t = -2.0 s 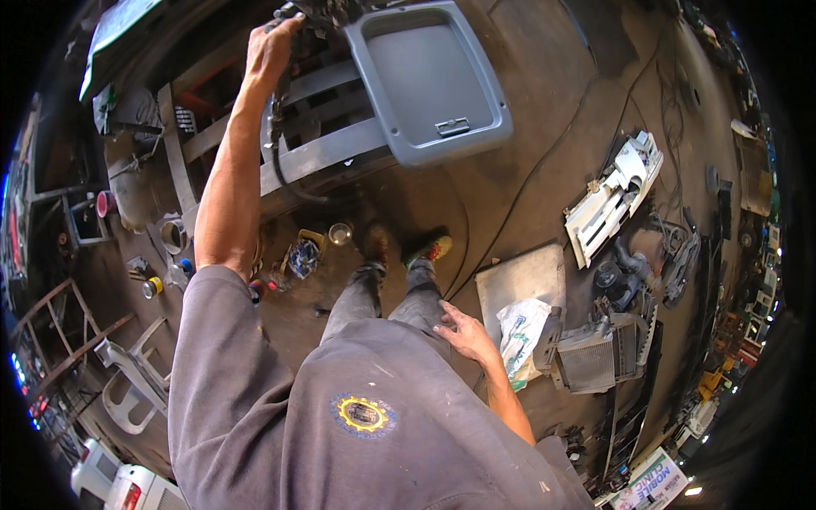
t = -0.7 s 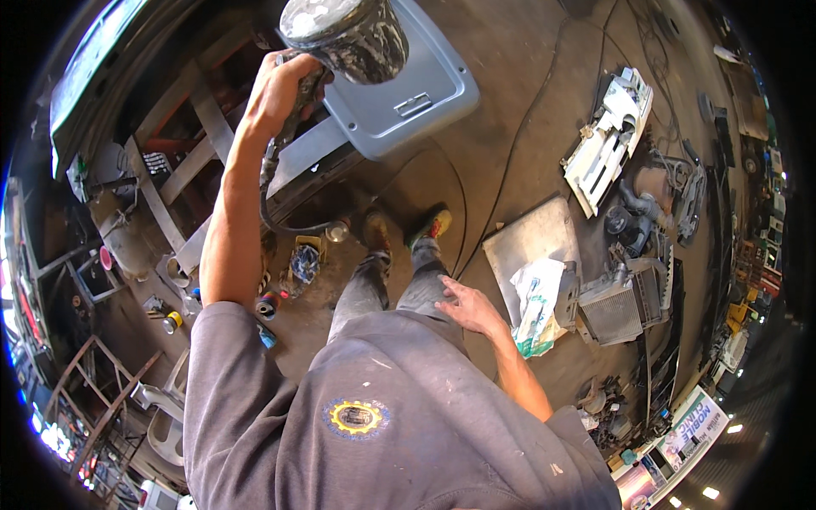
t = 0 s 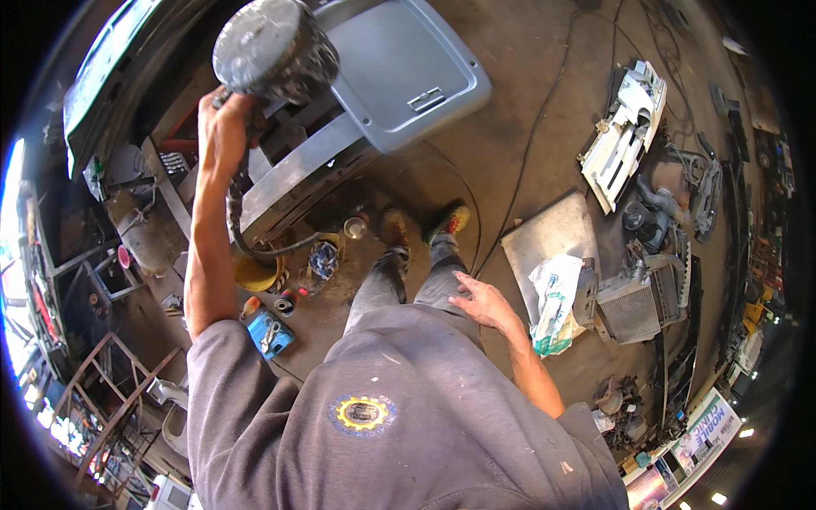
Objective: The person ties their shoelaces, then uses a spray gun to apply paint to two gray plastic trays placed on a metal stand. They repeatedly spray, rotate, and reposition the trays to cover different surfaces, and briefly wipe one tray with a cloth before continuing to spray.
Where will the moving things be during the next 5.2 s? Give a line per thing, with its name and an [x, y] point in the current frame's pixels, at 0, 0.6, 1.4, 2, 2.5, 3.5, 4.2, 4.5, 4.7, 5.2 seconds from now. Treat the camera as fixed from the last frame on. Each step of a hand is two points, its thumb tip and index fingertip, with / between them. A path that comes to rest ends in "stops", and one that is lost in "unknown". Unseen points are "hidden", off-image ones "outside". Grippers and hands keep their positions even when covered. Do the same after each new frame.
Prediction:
paint spray gun with cup and air hose: [268, 70] [248, 82] [502, 162] [459, 58] outside outside outside outside outside outside
left hand: [247, 89]/[257, 101] [234, 110]/[246, 112] [496, 253]/[452, 171] [394, 284]/[373, 280] [446, 301]/[434, 303] [526, 239]/[516, 243] [496, 231]/[485, 236] [501, 224]/[489, 229] stops
right hand: [452, 300]/[457, 271] [450, 300]/[455, 271] [475, 210]/[482, 161] [480, 105]/[459, 78] outside outside outside outside outside outside

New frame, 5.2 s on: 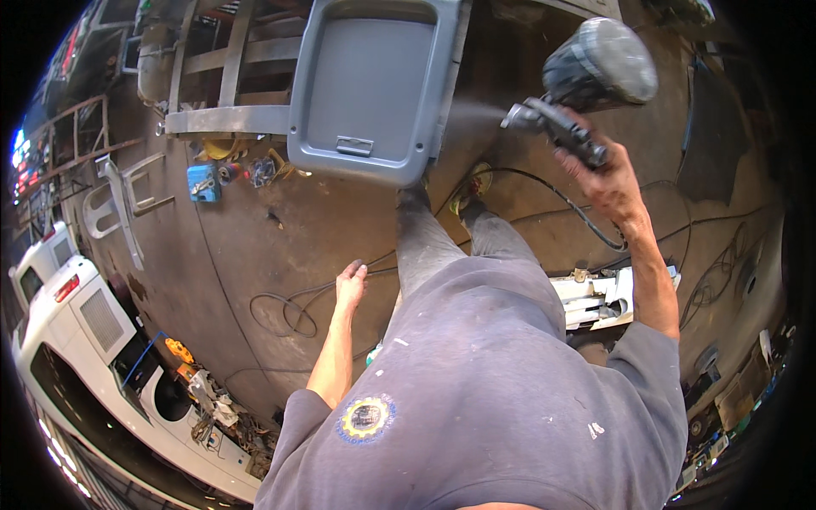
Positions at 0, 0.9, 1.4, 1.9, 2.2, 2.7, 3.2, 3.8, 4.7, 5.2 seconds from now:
paint spray gun with cup and air hose: [570, 99] [567, 73] [550, 6] outside outside [211, 103] [279, 250] [381, 316] [505, 267] [472, 232]
left hand: [365, 267]/[360, 260] [316, 188]/[339, 186] [291, 191]/[320, 190] [293, 191]/[327, 185] [303, 186]/[337, 183] [329, 195]/[353, 185] [371, 300]/[366, 302] [274, 243]/[274, 239] [335, 203]/[340, 197] [350, 273]/[336, 263]
right hand: [559, 156]/[558, 114] [541, 119]/[545, 82] [551, 62]/[545, 35] outside outside [264, 132]/[250, 103] [341, 263]/[314, 246] [400, 308]/[404, 300] [491, 254]/[509, 233] [488, 248]/[485, 234]

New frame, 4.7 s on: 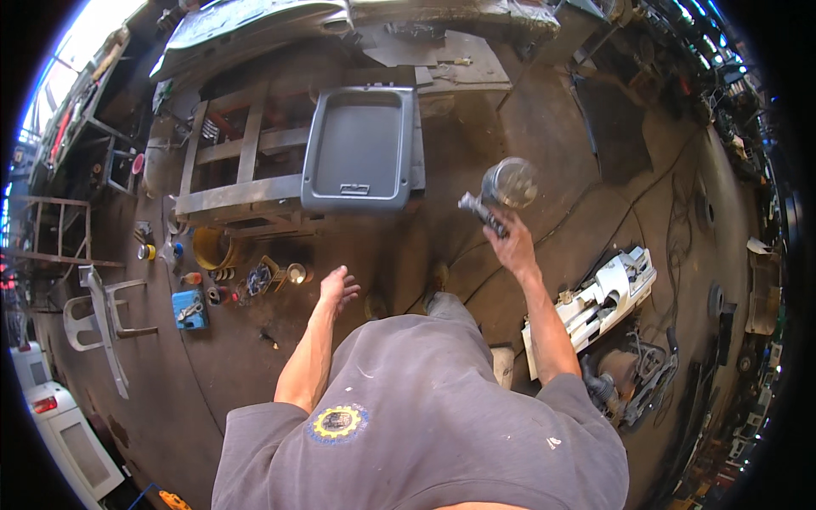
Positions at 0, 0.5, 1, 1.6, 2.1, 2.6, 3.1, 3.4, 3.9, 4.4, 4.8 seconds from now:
paint spray gun with cup and air hose: [500, 199] [463, 255] [369, 271] [327, 254] [318, 253] hidden hidden hidden hidden hidden hidden
left hand: [342, 267]/[342, 269] [367, 337]/[348, 338] [352, 372]/[321, 366] [336, 371]/[310, 373] [348, 366]/[319, 365] [366, 312]/[352, 312] [457, 246]/[446, 241] [594, 117]/[588, 114] [705, 92]/[705, 90] [570, 132]/[566, 131] [625, 130]/[624, 130]
right hand: [487, 230]/[492, 209] [480, 276]/[473, 269] [390, 285]/[385, 279] [343, 267]/[346, 257] [383, 322]/[385, 313] [503, 317]/[507, 316] [519, 259]/[517, 271] [553, 272]/[552, 274] [539, 282]/[536, 287] [633, 242]/[632, 249] [634, 240]/[630, 245]

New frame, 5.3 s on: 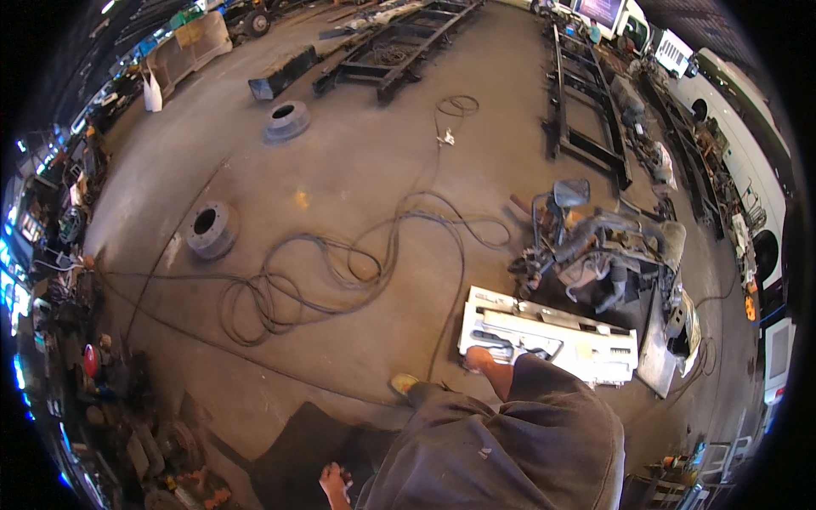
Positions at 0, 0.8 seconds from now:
left hand: [335, 463]/[337, 462] [174, 355]/[178, 357]
right hand: [462, 365]/[469, 364] [289, 304]/[294, 307]

